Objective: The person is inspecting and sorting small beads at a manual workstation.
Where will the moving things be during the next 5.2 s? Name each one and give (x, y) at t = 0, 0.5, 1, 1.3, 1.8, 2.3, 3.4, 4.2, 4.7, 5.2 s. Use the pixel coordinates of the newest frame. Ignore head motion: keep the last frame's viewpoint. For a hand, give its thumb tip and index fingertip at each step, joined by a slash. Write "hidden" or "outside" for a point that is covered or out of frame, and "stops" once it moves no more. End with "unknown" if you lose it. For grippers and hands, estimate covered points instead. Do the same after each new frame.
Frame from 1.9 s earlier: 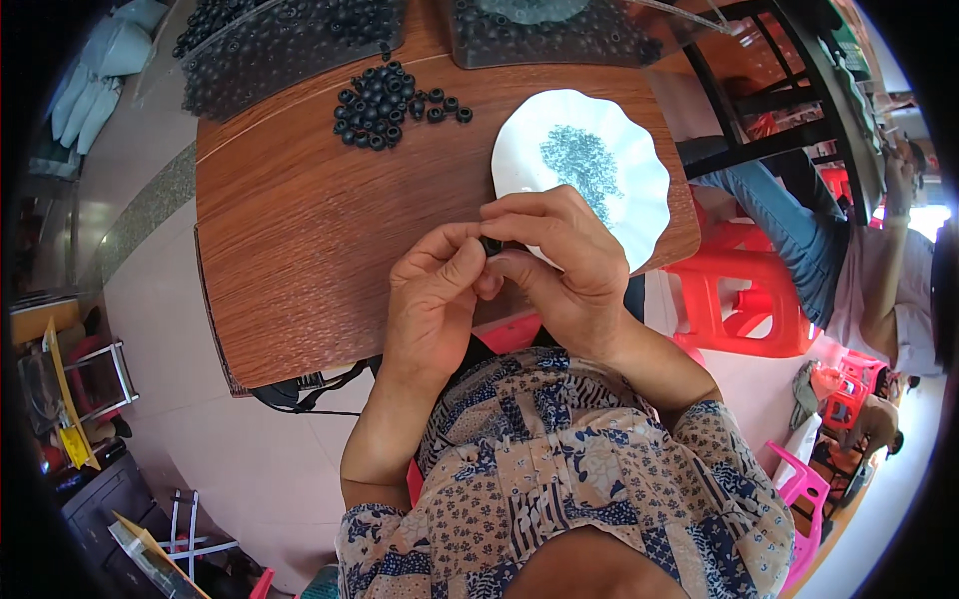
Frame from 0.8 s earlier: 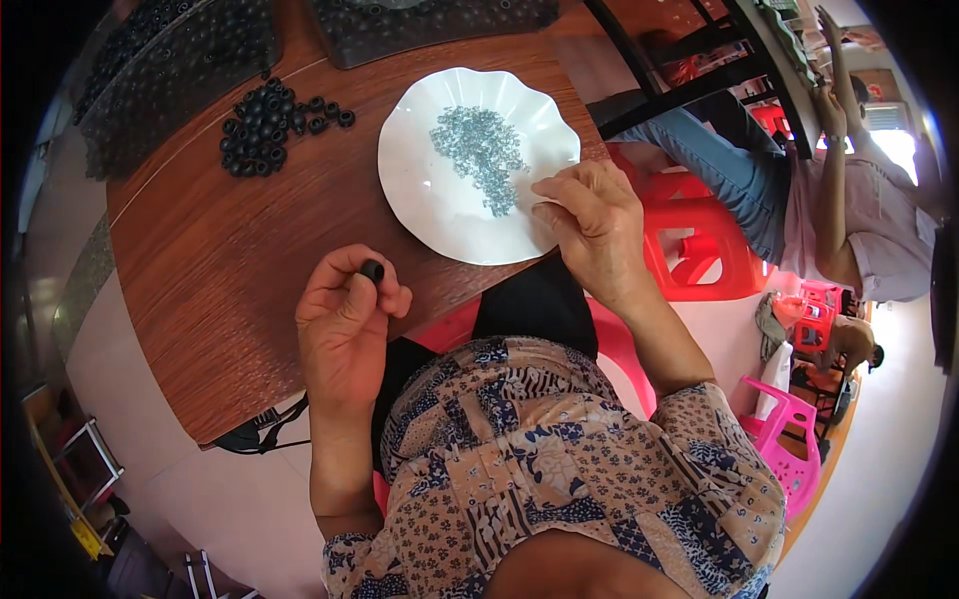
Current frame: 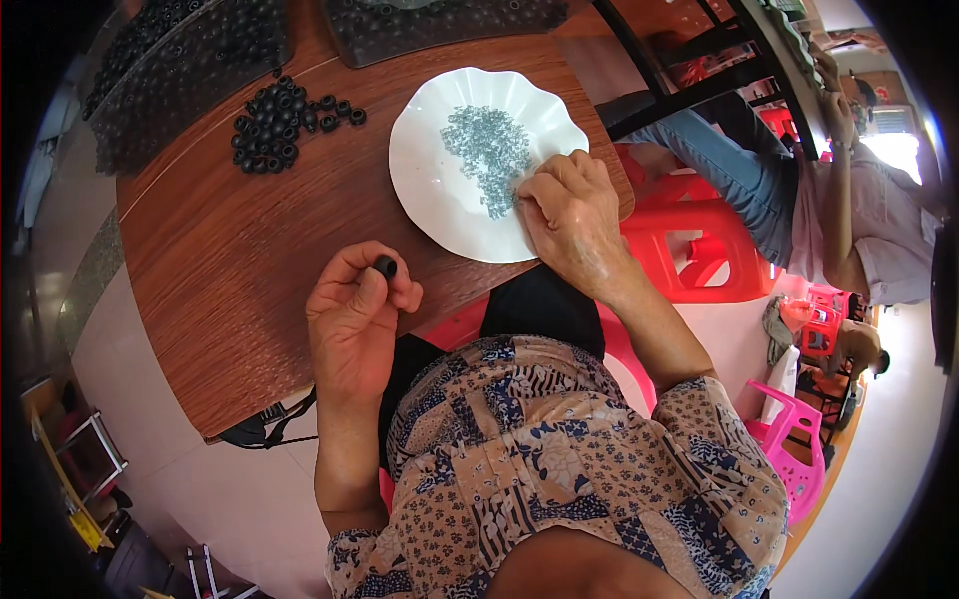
black hollow bead: (385, 267) (396, 266) (396, 263) (401, 269) (342, 259) (224, 211) (238, 118) (228, 127) (256, 176) (369, 242)
small black plastic insert: hidden hidden hidden hidden hidden hidden hidden hidden (326, 164) (390, 223)
tiny metal spring: hidden (471, 227) (405, 268) hidden hidden hidden hidden hidden hidden hidden
left hand: (371, 268)/(387, 251) (382, 272)/(393, 247) (388, 273)/(391, 245) (388, 281)/(391, 253) (336, 274)/(343, 244) (215, 222)/(221, 205) (235, 118)/(236, 111) (225, 128)/(227, 120) (244, 185)/(249, 167) (347, 253)/(366, 224)
right hand: (534, 201)/(534, 190) (489, 230)/(485, 215) (425, 270)/(417, 252) (417, 282)/(422, 257) (349, 253)/(359, 249) (291, 102)/(258, 89) (290, 93)/(288, 84) (276, 109)/(266, 107) (333, 169)/(316, 152) (399, 243)/(392, 204)

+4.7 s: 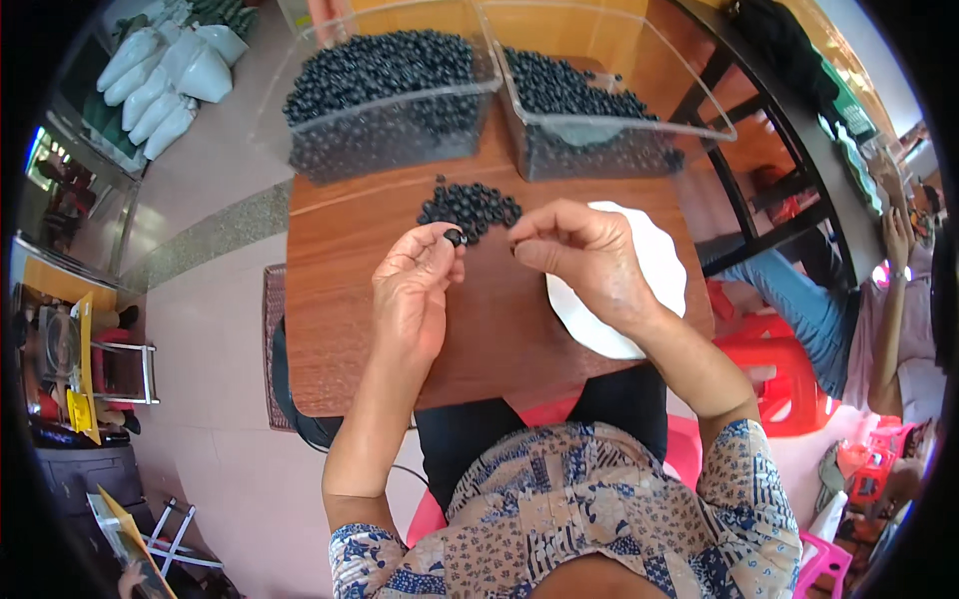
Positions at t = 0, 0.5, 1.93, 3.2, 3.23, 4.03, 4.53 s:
black hollow bead: (453, 237) (529, 309) (547, 322) (558, 325) (558, 325) stops
small black plastic insert: (515, 249) (553, 299) (556, 318) (567, 324) (567, 325) (571, 324) hidden
left hand: (444, 239)/(447, 228) (514, 312)/(528, 297) (540, 327)/(546, 310) (556, 331)/(558, 315) (556, 331)/(558, 315) (561, 333)/(562, 317) (563, 337)/(563, 319)
right hand: (520, 253)/(511, 238) (554, 314)/(558, 287) (572, 318)/(567, 307) (572, 330)/(568, 316) (572, 331)/(568, 316) (576, 330)/(577, 314) (577, 335)/(574, 324)

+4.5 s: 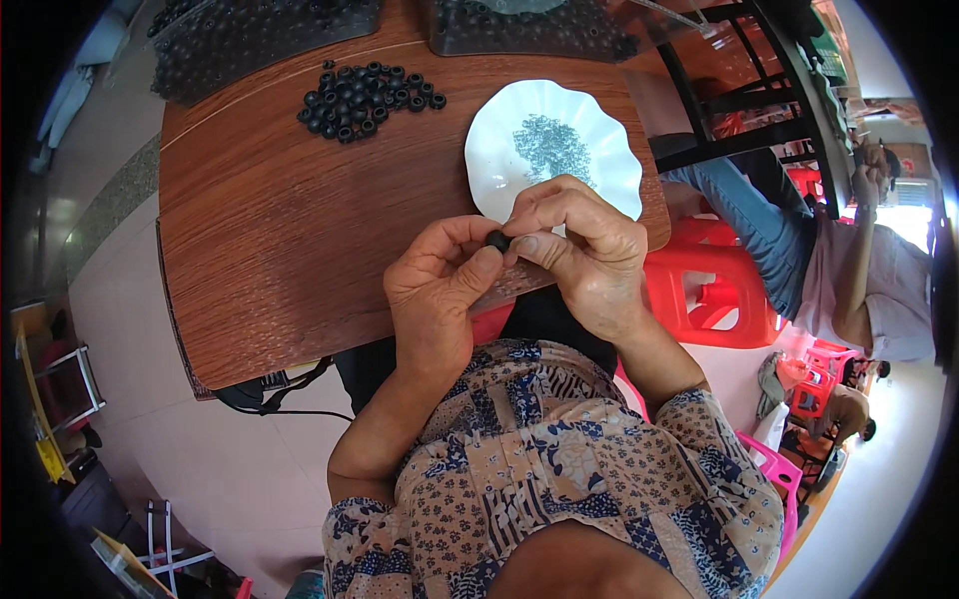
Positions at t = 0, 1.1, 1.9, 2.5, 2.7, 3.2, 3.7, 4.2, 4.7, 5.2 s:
black hollow bead: (496, 241) (486, 229) (492, 218) (487, 219) (484, 216) (484, 215) (460, 228) hidden hidden hidden
left hand: (496, 249)/(495, 225) (480, 230)/(485, 215) (478, 222)/(490, 203) (479, 222)/(486, 207) (472, 217)/(477, 203) (460, 219)/(476, 205) (445, 230)/(457, 220) outside (267, 79)/(274, 61) (317, 92)/(303, 99)
right hand: (515, 246)/(511, 232) (499, 253)/(498, 217) (509, 234)/(504, 197) (499, 230)/(500, 203) (497, 225)/(495, 198) (497, 226)/(502, 191) (476, 248)/(474, 211) (511, 244)/(514, 211) (506, 243)/(507, 220) (500, 265)/(493, 244)

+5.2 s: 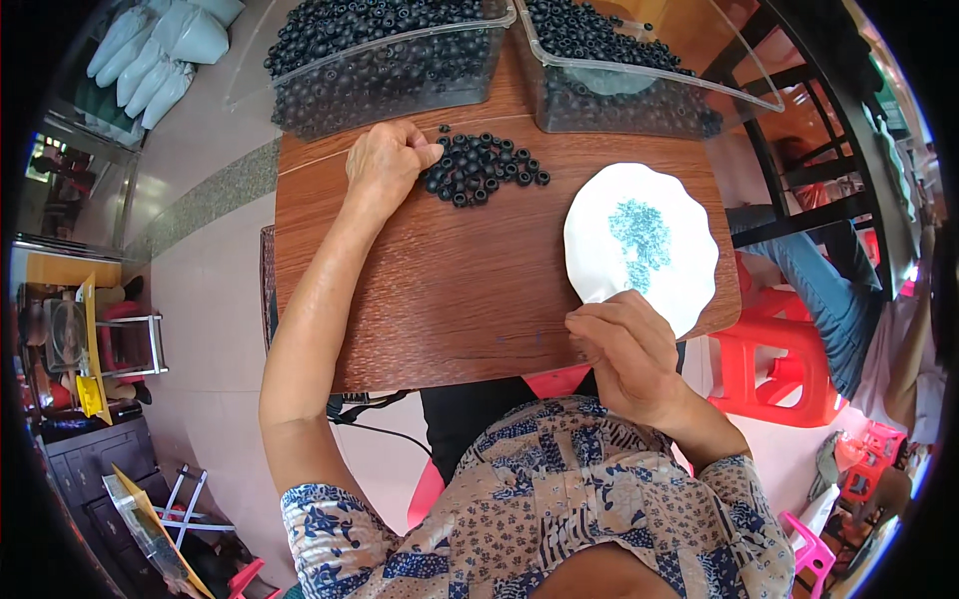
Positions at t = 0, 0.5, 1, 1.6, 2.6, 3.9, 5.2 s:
black hollow bead: (423, 164) (422, 150) (530, 285) (573, 320) (551, 325) (553, 321) (469, 279)
tiny metal spring: hidden hidden hidden hidden hidden (566, 325) (476, 277)
left hand: (433, 152)/(420, 155) (420, 148)/(420, 141) (522, 281)/(521, 243) (563, 316)/(580, 298) (540, 324)/(551, 318) (543, 324)/(556, 313) (459, 277)/(476, 265)
right hand: (584, 334)/(580, 318) (587, 327)/(587, 310) (552, 299)/(550, 265) (584, 331)/(589, 312) (637, 269)/(629, 253) (581, 333)/(579, 318) (457, 116)/(447, 112)

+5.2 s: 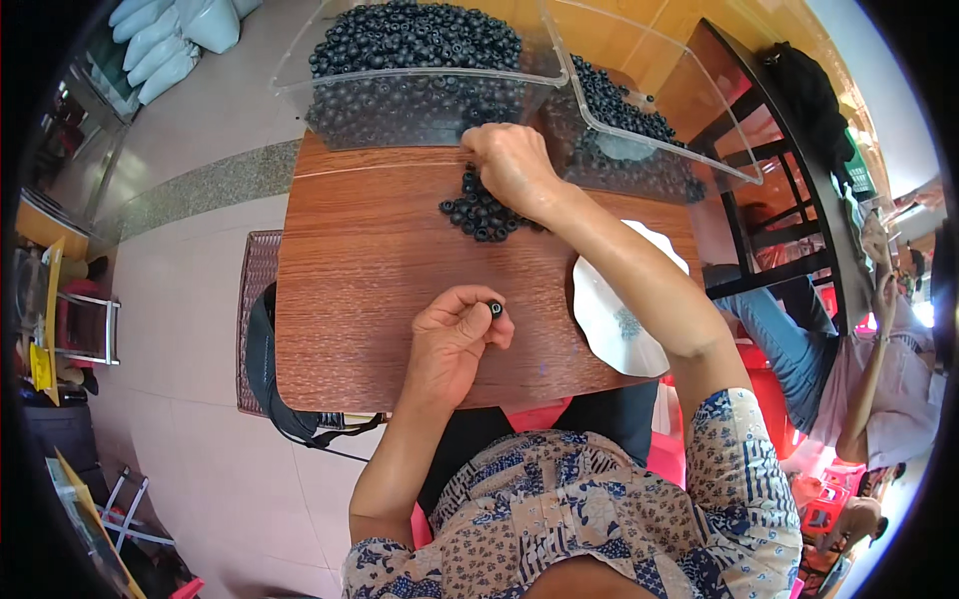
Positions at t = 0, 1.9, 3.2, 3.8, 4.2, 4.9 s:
black hollow bead: (494, 308) (589, 361) (586, 365) (578, 361) (574, 362) (561, 352)
left hand: (481, 307)/(495, 298) (586, 368)/(588, 347) (583, 366)/(587, 348) (576, 360)/(584, 353) (567, 363)/(575, 356) (553, 351)/(565, 342)
right hand: (484, 158)/(475, 152) (604, 371)/(610, 355) (601, 373)/(601, 365) (588, 375)/(593, 350) (580, 366)/(593, 350) (569, 361)/(576, 343)

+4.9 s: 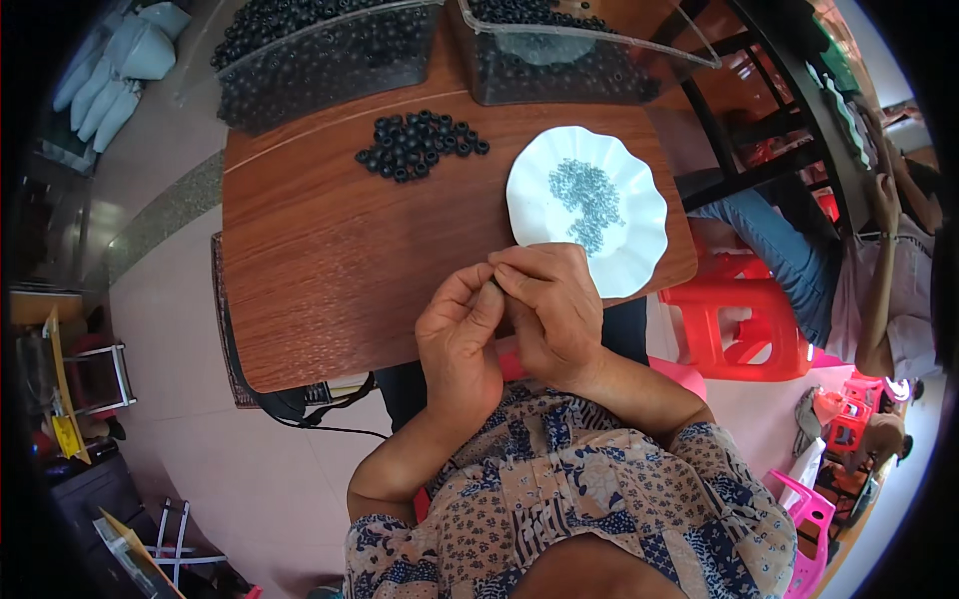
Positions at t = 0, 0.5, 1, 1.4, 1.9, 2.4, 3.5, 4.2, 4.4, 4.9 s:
black hollow bead: (494, 280) (326, 25) hidden hidden hidden hidden hidden hidden hidden hidden
black hollow bead: (482, 147) (482, 147) (473, 170) (463, 194) (467, 223) hidden (472, 281) (475, 280) (475, 280) (486, 274)
tiny metal spring: hidden hidden hidden hidden hidden hidden hidden (561, 237) (561, 238) (508, 273)
left hand: (484, 280)/(501, 268) (334, 31)/(320, 17) (305, 31)/(295, 7) (451, 201)/(447, 177) (467, 232)/(458, 206) (464, 271)/(471, 256) (463, 281)/(475, 273) (466, 282)/(479, 272) (465, 283)/(479, 271) (479, 280)/(485, 265)
right hand: (509, 288)/(504, 266) (513, 151)/(504, 131) (490, 158)/(485, 146) (473, 195)/(463, 184) (482, 223)/(476, 217) (502, 296)/(479, 257) (591, 245)/(582, 228) (575, 246)/(572, 234) (569, 246)/(573, 235) (527, 278)/(519, 265)

